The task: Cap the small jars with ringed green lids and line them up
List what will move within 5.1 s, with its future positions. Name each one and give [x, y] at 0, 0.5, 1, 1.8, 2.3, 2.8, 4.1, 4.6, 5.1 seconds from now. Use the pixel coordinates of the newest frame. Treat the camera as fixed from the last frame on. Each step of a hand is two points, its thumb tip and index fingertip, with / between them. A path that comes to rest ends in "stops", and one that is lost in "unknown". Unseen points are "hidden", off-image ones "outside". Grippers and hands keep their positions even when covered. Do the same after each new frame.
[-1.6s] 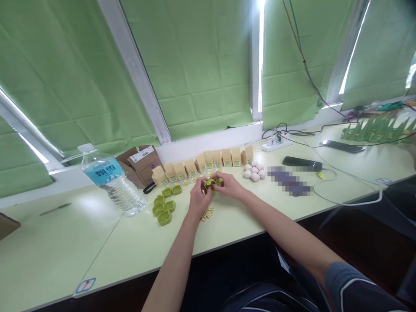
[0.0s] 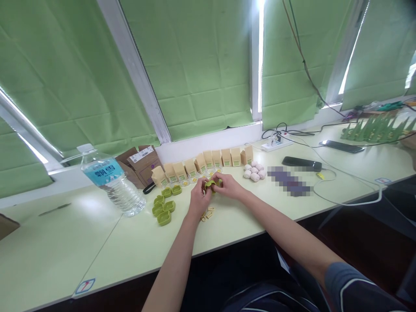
left hand: [210, 187]/[209, 184] [208, 187]/[209, 183] [208, 186]/[209, 182] [214, 189]/[211, 178] [210, 188]/[206, 175] [210, 188]/[207, 176] [214, 188]/[209, 177] [210, 184]/[204, 174] [211, 185]/[206, 174]
right hand: [214, 187]/[213, 184] [214, 188]/[210, 183] [214, 187]/[210, 183] [217, 178]/[212, 176] [240, 171]/[237, 166] [243, 177]/[235, 173] [216, 179]/[216, 172] [213, 182]/[212, 170] [212, 184]/[211, 174]

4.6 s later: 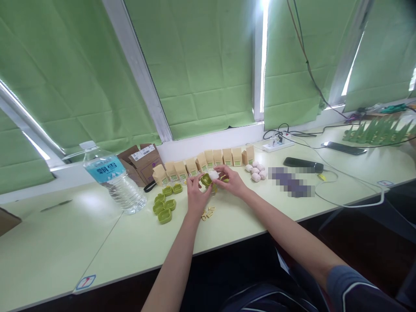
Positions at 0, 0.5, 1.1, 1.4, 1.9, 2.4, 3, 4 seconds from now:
right hand: [214, 181]/[213, 170] [213, 183]/[213, 173] [215, 183]/[212, 174] [215, 183]/[213, 175] [214, 184]/[214, 176] [215, 181]/[212, 172] [214, 182]/[215, 176] [212, 184]/[211, 178]

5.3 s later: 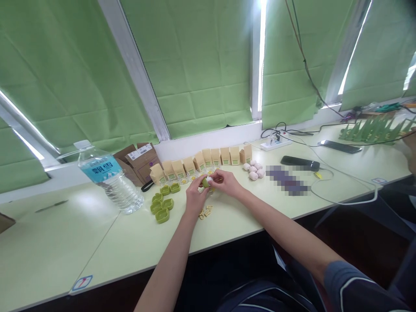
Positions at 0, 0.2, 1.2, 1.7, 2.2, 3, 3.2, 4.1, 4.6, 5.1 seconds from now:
right hand: [210, 183]/[212, 181] [211, 183]/[214, 180] [209, 184]/[212, 183] [210, 180]/[211, 175] [214, 175]/[211, 180] [215, 176]/[209, 181] [218, 175]/[210, 178] [217, 178]/[209, 170] [212, 185]/[205, 181] [224, 169]/[219, 165]

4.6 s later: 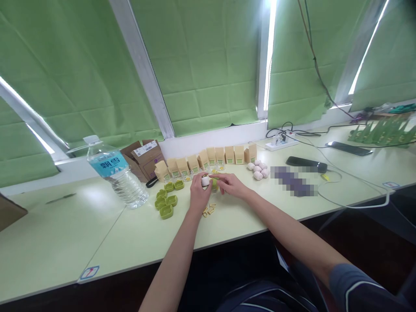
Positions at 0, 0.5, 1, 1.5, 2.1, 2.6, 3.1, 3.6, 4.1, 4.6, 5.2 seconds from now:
green plastic lid: [205, 184] [205, 184] [205, 183] [194, 181] [195, 182] [199, 181] [202, 182] [203, 182] [201, 178] [204, 175] [206, 173]
small white toy egg: [205, 180] [205, 180] [207, 180] [192, 176] [194, 179] [197, 179] [201, 181] [202, 181] [203, 174] [209, 174] [210, 173]
small clear jar: hidden hidden [224, 165] [220, 159] [208, 176] [210, 180] [212, 179] [212, 179] [212, 178] [213, 175] [214, 173]
left hand: [210, 180]/[208, 175] [213, 180]/[207, 177] [203, 178]/[207, 178] [187, 175]/[193, 175] [201, 175]/[196, 174] [203, 173]/[200, 173] [206, 175]/[199, 170] [202, 174]/[200, 171] [204, 174]/[199, 169] [210, 178]/[203, 167] [211, 179]/[203, 167]
right hand: [216, 183]/[209, 178] [228, 168]/[223, 163] [225, 169]/[222, 166] [223, 157]/[224, 159] [212, 184]/[212, 167] [211, 188]/[208, 175] [211, 186]/[209, 175] [211, 183]/[209, 175] [211, 184]/[211, 173] [213, 180]/[212, 171] [214, 178]/[213, 168]

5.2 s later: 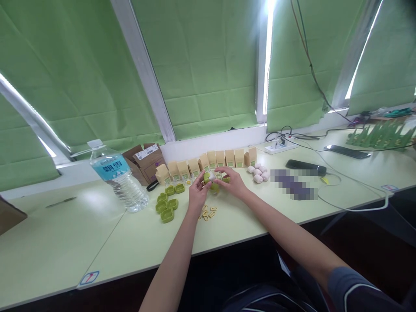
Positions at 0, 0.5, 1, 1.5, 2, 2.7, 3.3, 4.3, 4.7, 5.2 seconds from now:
right hand: [215, 181]/[214, 172] [215, 181]/[213, 172] [214, 181]/[212, 173] [215, 181]/[215, 173] [214, 186]/[211, 172] stops

